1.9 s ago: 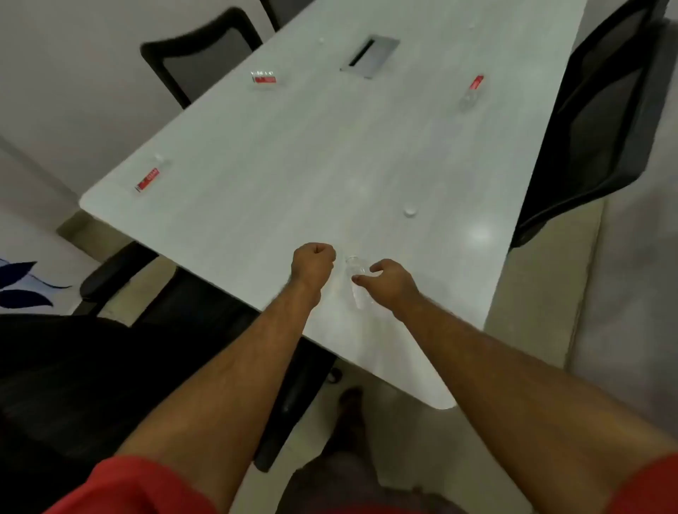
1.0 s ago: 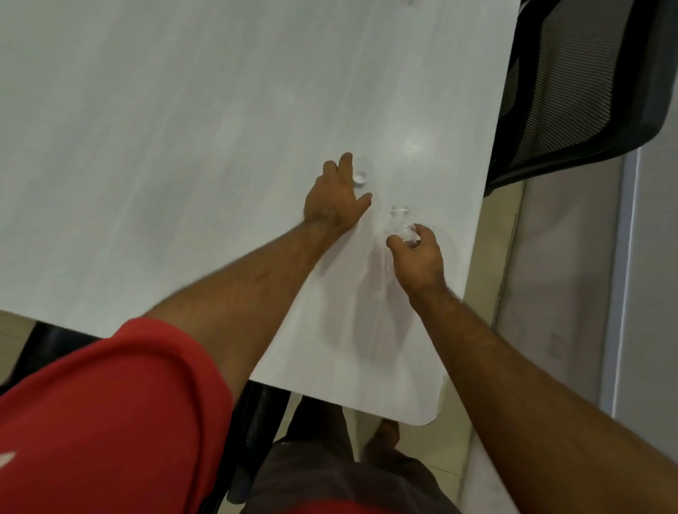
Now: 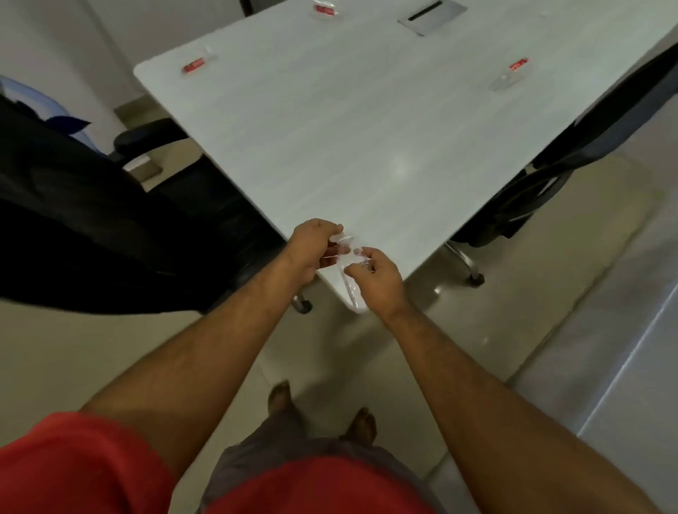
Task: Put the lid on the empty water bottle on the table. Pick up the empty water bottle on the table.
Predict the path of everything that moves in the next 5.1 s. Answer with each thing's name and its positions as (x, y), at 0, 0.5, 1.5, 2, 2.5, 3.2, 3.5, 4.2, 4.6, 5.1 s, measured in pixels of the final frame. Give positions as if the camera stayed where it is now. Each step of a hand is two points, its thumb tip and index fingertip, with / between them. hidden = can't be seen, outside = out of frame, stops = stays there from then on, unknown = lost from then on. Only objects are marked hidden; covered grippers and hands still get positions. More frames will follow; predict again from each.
clear plastic bottle with red label: (353, 273) (124, 406) outside outside outside (37, 21) (119, 32) (133, 48) (64, 43) outside
small white bottle cap: (338, 237) (101, 372) outside outside outside (56, 2) (135, 13) (150, 32) (76, 18) outside
capped clear plastic bottle with red label: (197, 63) (197, 63) (197, 63) (197, 63) (197, 63) (197, 63) (196, 55) (195, 75) (80, 35) outside
left hand: (337, 229)/(340, 232) (92, 369)/(108, 359) outside outside outside outside/(68, 1) (154, 17)/(159, 23) (166, 41)/(176, 46) outside outside
right hand: (343, 270)/(348, 258) (94, 422)/(113, 394) outside outside outside (38, 1)/(52, 20) (124, 17)/(128, 36) (135, 42)/(137, 50) (57, 36)/(73, 49) outside

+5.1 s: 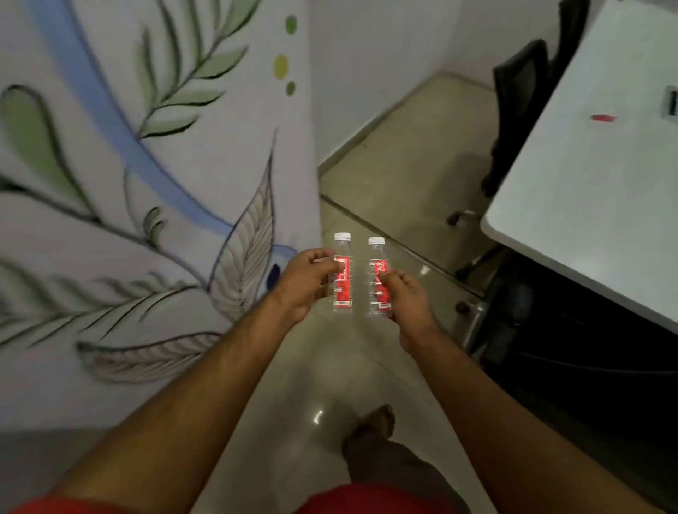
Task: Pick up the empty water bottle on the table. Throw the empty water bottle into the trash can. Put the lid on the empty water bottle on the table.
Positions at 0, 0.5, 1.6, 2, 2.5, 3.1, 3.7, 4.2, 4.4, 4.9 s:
clear plastic bottle with red label: (378, 279) outside (115, 465) (127, 465) hidden hidden hidden hidden hidden hidden
small white bottle cap: (376, 242) (35, 475) (101, 450) (116, 461) hidden hidden hidden hidden hidden hidden
capped clear plastic bottle with red label: (342, 273) outside (97, 481) (110, 472) hidden hidden hidden hidden hidden hidden
left hand: (341, 267)/(339, 257) outside (92, 479)/(94, 472) (109, 476)/(111, 473) outside/(57, 502) (117, 443)/(116, 433) (424, 185)/(426, 175) (522, 78)/(524, 74) (546, 45)/(549, 42) (585, 32)/(585, 33)
right hand: (381, 278)/(375, 280) (70, 513)/outside (109, 463)/(113, 466) (136, 462)/(138, 459) (71, 497)/(66, 498) (186, 420)/(182, 422) (490, 201)/(483, 201) (560, 105)/(556, 105) (572, 76)/(568, 82) (604, 56)/(599, 63)

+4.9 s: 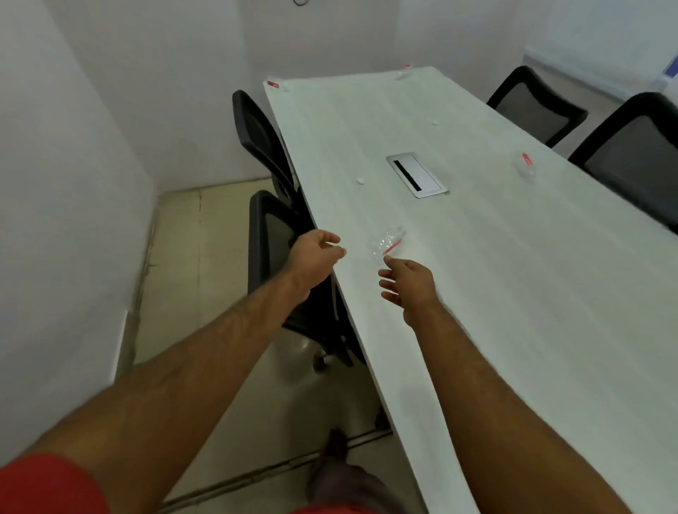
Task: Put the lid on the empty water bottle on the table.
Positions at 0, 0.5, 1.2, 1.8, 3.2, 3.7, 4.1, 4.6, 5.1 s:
clear plastic bottle with red label: (389, 244) (388, 242) (372, 216) (358, 214) (210, 114) (197, 79) (228, 68) (258, 74) (283, 93)
small white bottle cap: (360, 180) (360, 180) (360, 180) hidden (199, 94) (188, 59) (219, 39) (253, 49) (286, 73)
left hand: (344, 242)/(340, 235) (365, 196)/(364, 194) (353, 179)/(354, 178) (349, 187)/(353, 190) (195, 83)/(195, 81) (180, 52)/(186, 53) (214, 34)/(218, 32) (251, 41)/(255, 42) (275, 78)/(283, 74)
right hand: (385, 251)/(384, 257) (379, 219)/(394, 235) (351, 190)/(369, 203) (347, 185)/(357, 200) (174, 93)/(197, 92) (170, 56)/(180, 67) (218, 39)/(213, 48) (251, 45)/(248, 56) (275, 64)/(282, 78)

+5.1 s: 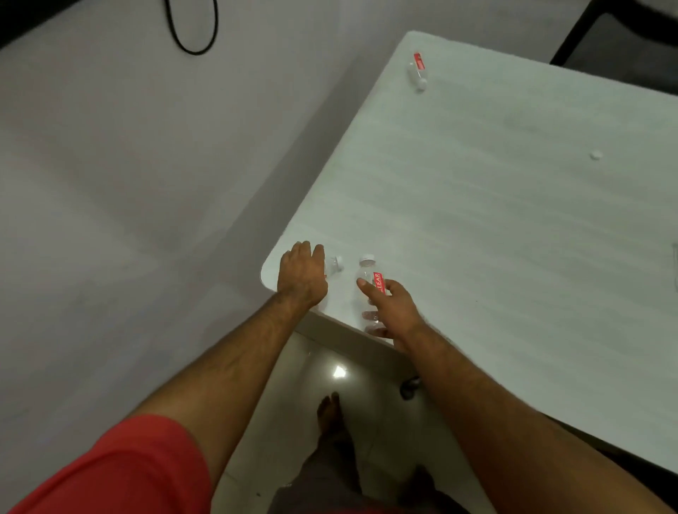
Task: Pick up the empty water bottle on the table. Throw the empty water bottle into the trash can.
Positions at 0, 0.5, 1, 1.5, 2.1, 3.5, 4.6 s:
clear plastic bottle with red label: (373, 295) (470, 294) outside hidden hidden hidden outside
small white bottle cap: (368, 260) (476, 256) outside hidden hidden hidden outside
capped clear plastic bottle with red label: (324, 266) (409, 275) outside outside outside hidden outside
left hand: (321, 274)/(317, 250) (431, 275)/(409, 258) outside outside unknown
right hand: (362, 277)/(372, 281) (493, 292)/(475, 292) outside unknown

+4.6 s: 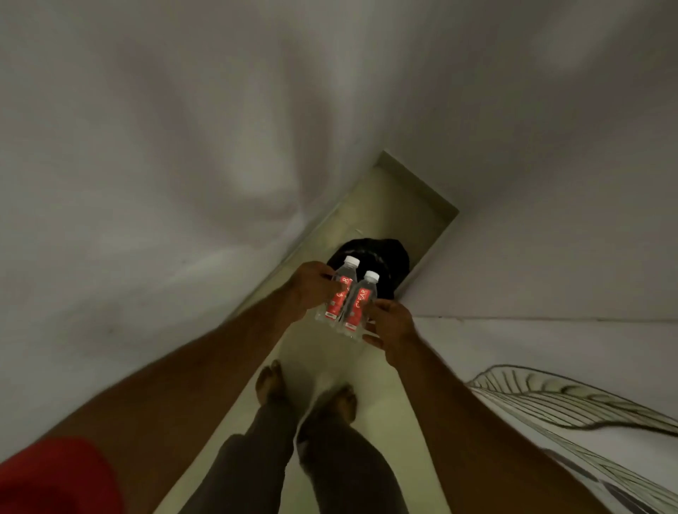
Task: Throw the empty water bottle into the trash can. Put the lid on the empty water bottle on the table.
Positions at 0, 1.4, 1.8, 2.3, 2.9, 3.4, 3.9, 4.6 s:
left hand: (339, 290)/(332, 279) outside/(482, 484) unknown
right hand: (361, 304)/(365, 302) outside unknown

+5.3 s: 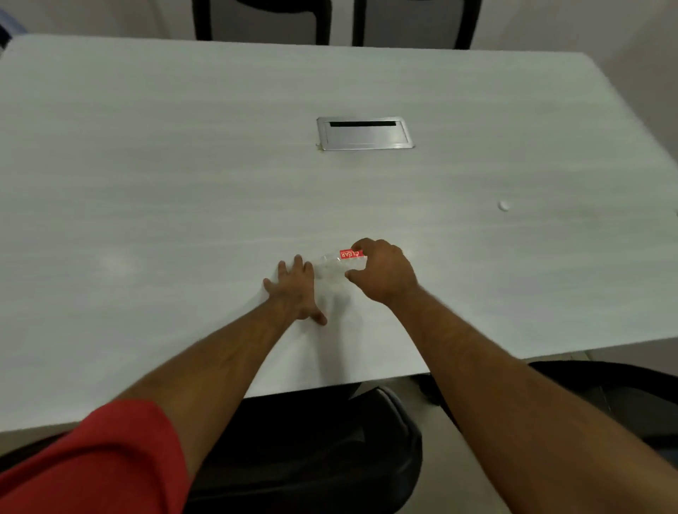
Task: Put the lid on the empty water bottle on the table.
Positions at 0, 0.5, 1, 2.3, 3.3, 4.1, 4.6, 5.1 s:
clear plastic bottle with red label: (345, 260) (354, 252) (486, 238) (600, 253) outside outside outside outside
small white bottle cap: (504, 206) (504, 206) (504, 206) (640, 218) outside outside outside outside
left hand: (328, 324)/(308, 265) (329, 318)/(306, 257) (455, 230)/(436, 206) (632, 213)/(637, 212) outside outside outside outside
right hand: (351, 272)/(356, 250) (362, 262)/(362, 243) (488, 233)/(493, 241) (639, 248)/(629, 247) outside outside outside outside

